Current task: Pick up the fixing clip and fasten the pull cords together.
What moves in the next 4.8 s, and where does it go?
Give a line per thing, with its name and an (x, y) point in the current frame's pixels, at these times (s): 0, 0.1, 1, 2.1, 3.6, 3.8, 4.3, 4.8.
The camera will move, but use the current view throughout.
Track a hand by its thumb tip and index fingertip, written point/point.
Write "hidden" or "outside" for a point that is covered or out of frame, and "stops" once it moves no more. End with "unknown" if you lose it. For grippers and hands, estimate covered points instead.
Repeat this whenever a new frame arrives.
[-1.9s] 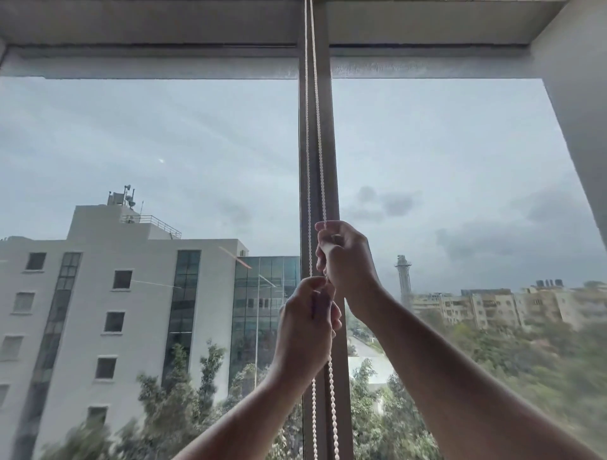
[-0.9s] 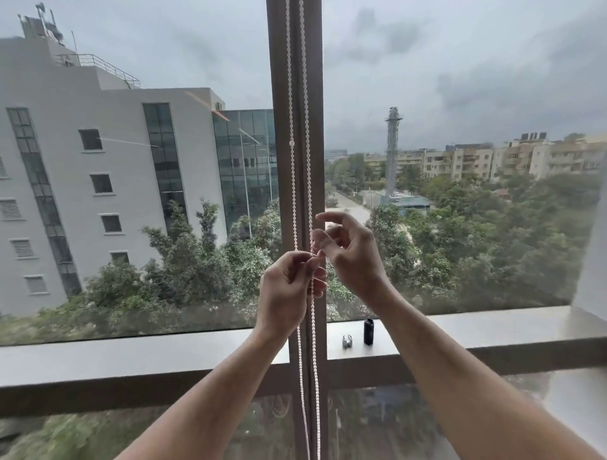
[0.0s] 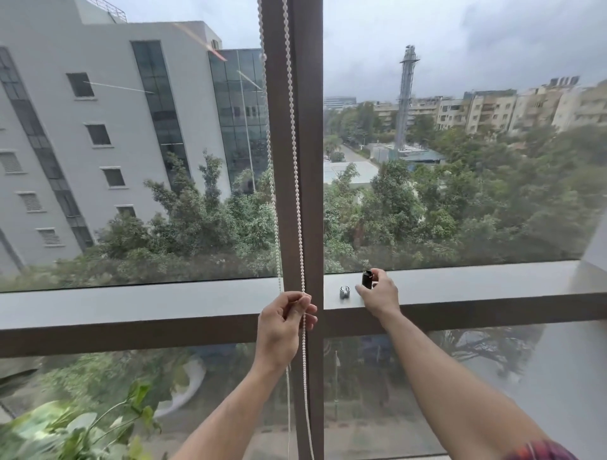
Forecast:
white beaded pull cord: (303, 275) (305, 274) (308, 287) (292, 300) (289, 295) (290, 294) (290, 292) (284, 284)
black cylindrical cord weight: (367, 280) (368, 280) (317, 316) (291, 325) (285, 322) (287, 322) (286, 319) (283, 307)
small clear fixing clip: (344, 292) (344, 292) (344, 292) (344, 292) (344, 292) (344, 293) (332, 292) (301, 290)
left hand: (306, 299)/(310, 300) (309, 303)/(314, 305) (316, 323)/(304, 314) (305, 332)/(298, 307) (305, 333)/(297, 301) (305, 332)/(298, 304) (306, 331)/(299, 301) (302, 319)/(292, 290)
right hand: (358, 286)/(371, 273) (362, 286)/(370, 276) (313, 324)/(319, 309) (288, 331)/(300, 312) (339, 296)/(351, 284) (340, 296)/(348, 287) (329, 293)/(333, 290) (306, 298)/(295, 271)

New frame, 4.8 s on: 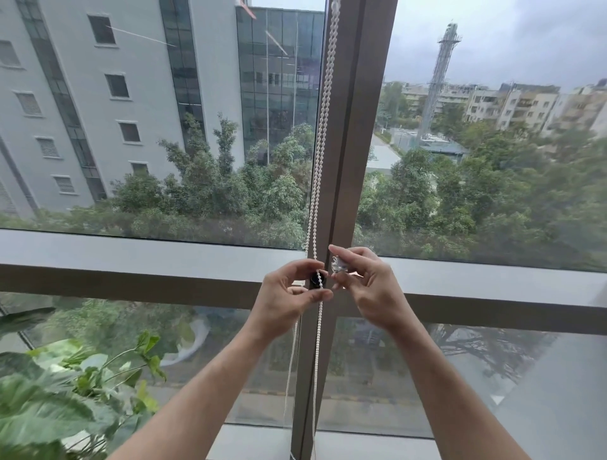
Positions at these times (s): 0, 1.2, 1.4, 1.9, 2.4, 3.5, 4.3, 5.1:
white beaded pull cord: (316, 256) (322, 249) (322, 249) (320, 250) (320, 255) (322, 287) (308, 338) (309, 385)
black cylindrical cord weight: (318, 280) (317, 297) (317, 298) (315, 299) (315, 299) (326, 326) (313, 414) outside
small clear fixing clip: (338, 265) (317, 274) (317, 277) (316, 282) (313, 286) (318, 337) (301, 414) outside
left hand: (332, 294)/(323, 264) (333, 293)/(331, 272) (334, 296)/(330, 273) (333, 299)/(330, 275) (326, 304)/(327, 276) (320, 316)/(322, 301) (314, 375)/(310, 368) (313, 419)/(316, 414)
right hand: (335, 274)/(329, 245) (327, 269)/(314, 266) (323, 274)/(315, 271) (322, 278)/(316, 274) (318, 279)/(324, 256) (319, 330)/(314, 319) (301, 428)/(302, 411) outside

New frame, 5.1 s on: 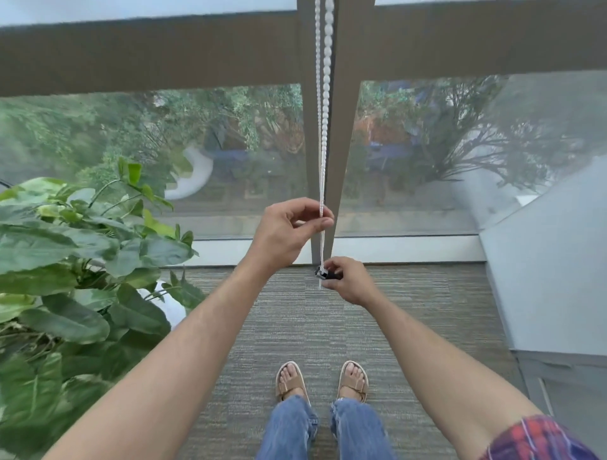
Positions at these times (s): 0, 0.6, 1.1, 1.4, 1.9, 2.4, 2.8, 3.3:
white beaded pull cord: (322, 190) (314, 234) (311, 236) (312, 240) (307, 222) (302, 117) outside hidden
black cylindrical cord weight: (332, 275) (329, 293) (325, 295) (322, 290) (316, 284) (307, 281) hidden hidden
small clear fixing clip: (322, 273) (321, 290) (321, 292) (318, 287) (314, 279) (308, 277) hidden hidden
left hand: (329, 223)/(332, 217) (325, 255)/(325, 252) (324, 265)/(323, 263) (321, 267)/(322, 266) (319, 251)/(321, 250) (310, 164)/(309, 164) outside unknown
right hand: (322, 286)/(322, 273) (320, 299)/(324, 292) (318, 299)/(322, 292) (315, 294)/(318, 288) (305, 263)/(306, 251) (290, 197)/(289, 187) (301, 61)/outside unknown

